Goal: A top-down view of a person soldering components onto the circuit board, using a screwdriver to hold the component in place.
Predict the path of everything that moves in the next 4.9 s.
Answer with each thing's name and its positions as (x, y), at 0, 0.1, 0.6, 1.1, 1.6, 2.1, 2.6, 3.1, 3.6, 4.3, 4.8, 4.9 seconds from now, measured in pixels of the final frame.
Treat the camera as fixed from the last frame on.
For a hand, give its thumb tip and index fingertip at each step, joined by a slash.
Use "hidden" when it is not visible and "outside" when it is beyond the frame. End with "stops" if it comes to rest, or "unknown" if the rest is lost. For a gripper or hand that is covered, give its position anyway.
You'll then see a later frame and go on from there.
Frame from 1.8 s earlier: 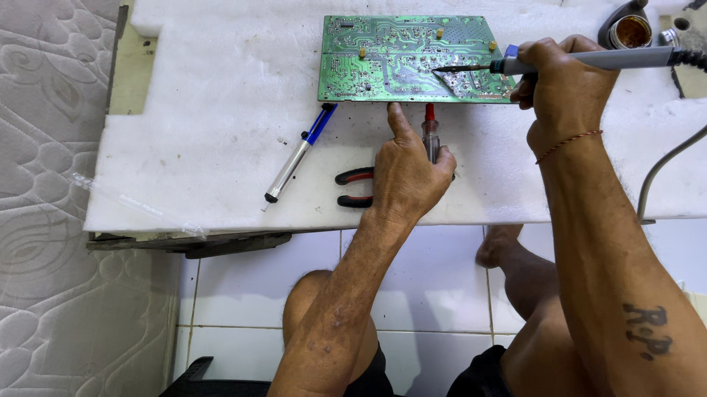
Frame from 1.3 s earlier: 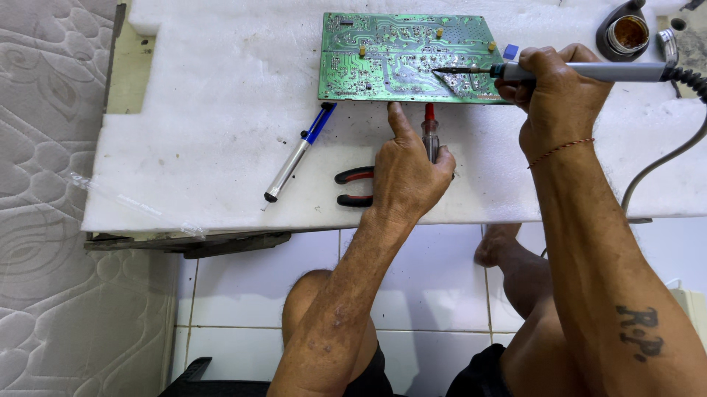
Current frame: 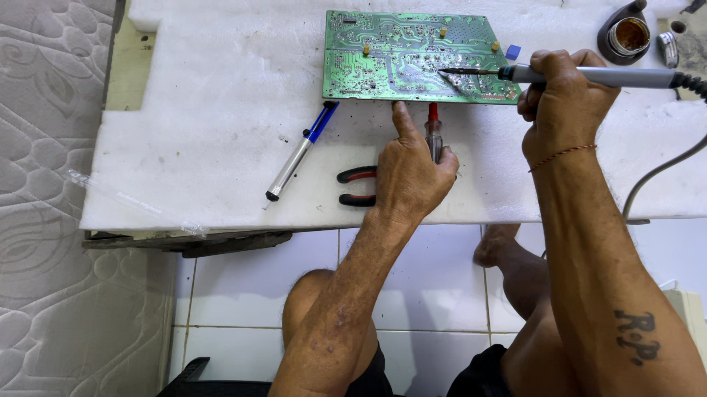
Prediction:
grey soldering iron: (569, 76) (567, 77) (568, 78) (565, 80) (560, 86) (559, 97) (556, 94) (548, 107) (550, 96) (551, 106) (521, 102) (518, 100)
left hand: (447, 151)/(394, 104) (448, 151)/(394, 103) (447, 151)/(394, 103) (446, 151)/(394, 104) (448, 152)/(395, 104) (448, 153)/(395, 102) (446, 149)/(393, 103) (447, 151)/(393, 102) (449, 153)/(401, 109) (450, 154)/(418, 128) stops
right hand: (540, 53)/(567, 81) (539, 53)/(564, 80) (535, 55)/(562, 83) (533, 58)/(562, 85) (528, 58)/(550, 89) (532, 71)/(550, 100) (524, 65)/(542, 93) (516, 75)/(525, 100) (516, 68)/(529, 93) (513, 74)/(523, 94) (471, 105)/(499, 68) (469, 102)/(499, 66)

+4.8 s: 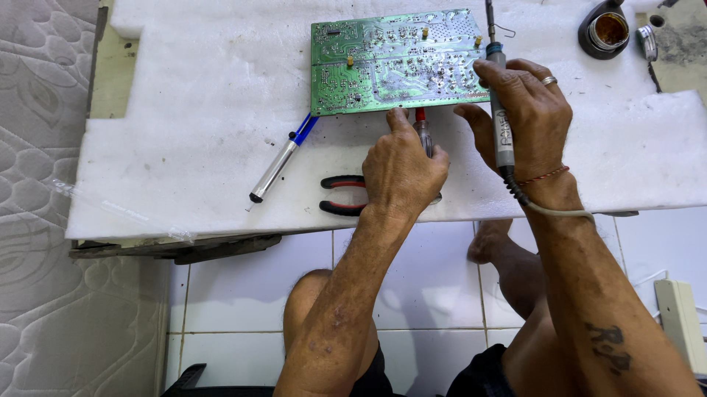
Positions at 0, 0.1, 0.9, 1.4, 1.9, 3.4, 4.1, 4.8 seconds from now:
grey soldering iron: (500, 99) (498, 97) (503, 94) (508, 87) (512, 94) (509, 93) (509, 91) (545, 102)
clear-handled screwdriver with red collar: (422, 130) (423, 130) (416, 119) (414, 116) (407, 116) (385, 104) (392, 110) (393, 126)
green circuit board: (400, 63) (400, 63) (401, 60) (403, 55) (408, 54) (411, 52) (411, 53) (402, 59)
left hand: (436, 147)/(402, 121) (437, 146)/(402, 123) (432, 121)/(428, 130) (430, 110)/(428, 117) (422, 89)/(406, 92) (402, 81)/(402, 84) (412, 96)/(407, 79) (407, 118)/(404, 102)
right hand: (452, 103)/(477, 66) (450, 100)/(477, 64) (455, 93)/(487, 59) (458, 77)/(495, 40) (457, 70)/(496, 29) (454, 56)/(507, 23) (458, 72)/(501, 37) (510, 70)/(497, 63)

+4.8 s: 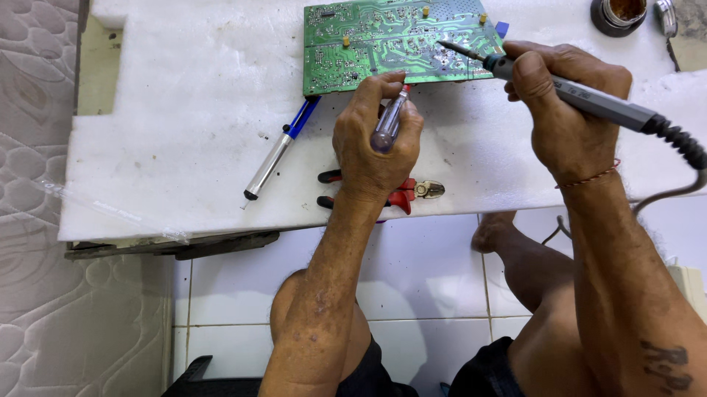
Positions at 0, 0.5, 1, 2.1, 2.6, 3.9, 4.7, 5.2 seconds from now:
grey soldering iron: (558, 88) (536, 89) (525, 91) (511, 115) (554, 82) (557, 35) (558, 36) (567, 36)
clear-handled screwdriver with red collar: (391, 118) (391, 119) (393, 120) (412, 132) stops
green circuit board: (400, 44) (393, 44) (393, 45) (396, 53) (395, 54) (392, 53) (387, 52) (396, 51)
left hand: (407, 109)/(402, 92) (407, 112)/(402, 78) (411, 113)/(405, 89) (427, 125)/(415, 89) (426, 125)/(415, 96) (425, 127)/(414, 100) (425, 128)/(414, 110) (425, 129)/(410, 87)
right hand: (519, 54)/(505, 46) (494, 66)/(496, 69) (487, 67)/(490, 70) (470, 93)/(482, 87) (513, 66)/(525, 74) (534, 29)/(552, 34) (533, 30)/(547, 39) (535, 32)/(555, 42)

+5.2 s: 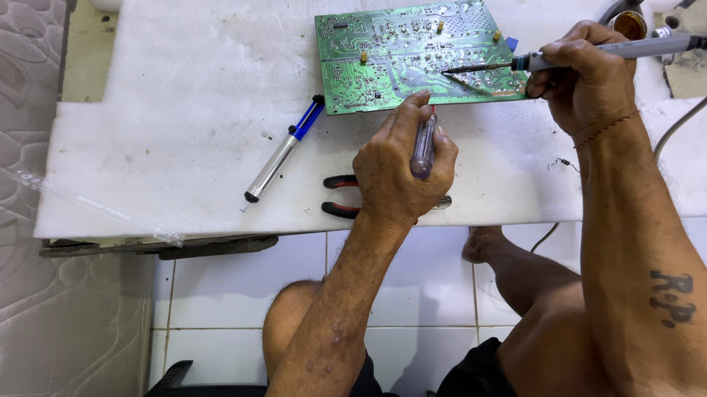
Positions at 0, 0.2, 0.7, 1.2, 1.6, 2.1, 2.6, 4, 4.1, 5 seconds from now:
grey soldering iron: (580, 55) (580, 57) (578, 66) (575, 65) (577, 66) (576, 67) (579, 67) (582, 111) (575, 107) (554, 103)
left hand: (439, 139)/(427, 94) (437, 137)/(427, 95) (440, 138)/(427, 96) (439, 140)/(427, 96) (439, 140)/(427, 96) (438, 140)/(427, 97) (442, 143)/(435, 116) (444, 136)/(434, 107) (445, 136)/(435, 106) (442, 139)/(430, 95)
right hand: (549, 49)/(567, 60) (542, 47)/(563, 56) (541, 62)/(560, 64) (542, 58)/(561, 68) (541, 59)/(559, 66) (541, 61)/(561, 65) (546, 58)/(567, 70) (526, 93)/(535, 73) (517, 93)/(527, 84) (504, 89)/(515, 87)

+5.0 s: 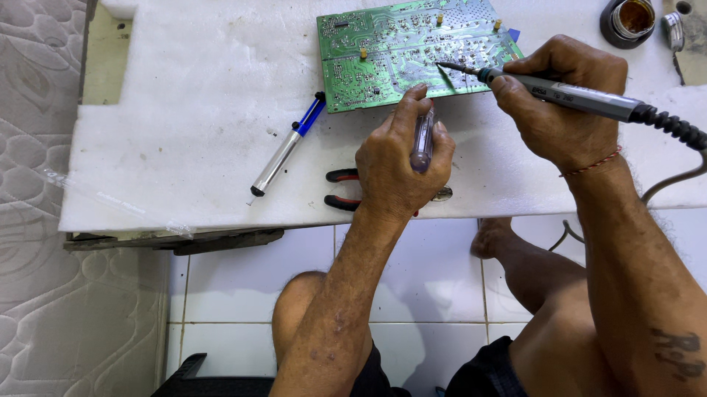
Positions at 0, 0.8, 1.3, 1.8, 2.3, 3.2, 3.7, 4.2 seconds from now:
left hand: (438, 131)/(425, 88) (440, 131)/(427, 87) (440, 131)/(427, 89) (440, 129)/(425, 86) (440, 130)/(425, 86) (440, 131)/(426, 88) (440, 131)/(426, 86) (444, 133)/(433, 106)

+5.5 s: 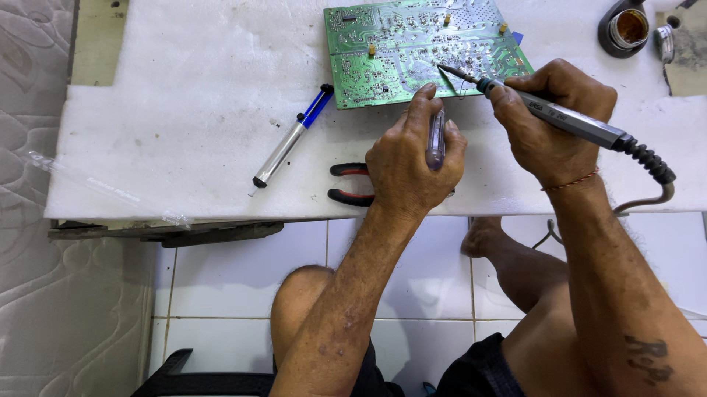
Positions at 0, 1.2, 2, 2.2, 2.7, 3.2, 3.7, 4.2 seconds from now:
grey soldering iron: (539, 108) (579, 55) (567, 60) (568, 61) (567, 63) (568, 62) (563, 67) (598, 75)
clear-handled screwdriver with red collar: (435, 137) (434, 140) (434, 143) (433, 143) (434, 144) (434, 140) (424, 136) (420, 135)
left hand: (451, 128)/(434, 86) (446, 133)/(433, 94) (447, 136)/(436, 97) (448, 136)/(439, 103) (446, 136)/(437, 104) (448, 131)/(435, 96) (437, 127)/(428, 101) (437, 126)/(431, 116)
right hand: (497, 86)/(512, 91) (537, 53)/(550, 50) (535, 64)/(542, 53) (534, 62)/(542, 55) (531, 62)/(547, 59) (536, 59)/(550, 59) (526, 63)/(543, 66) (559, 47)/(558, 26)

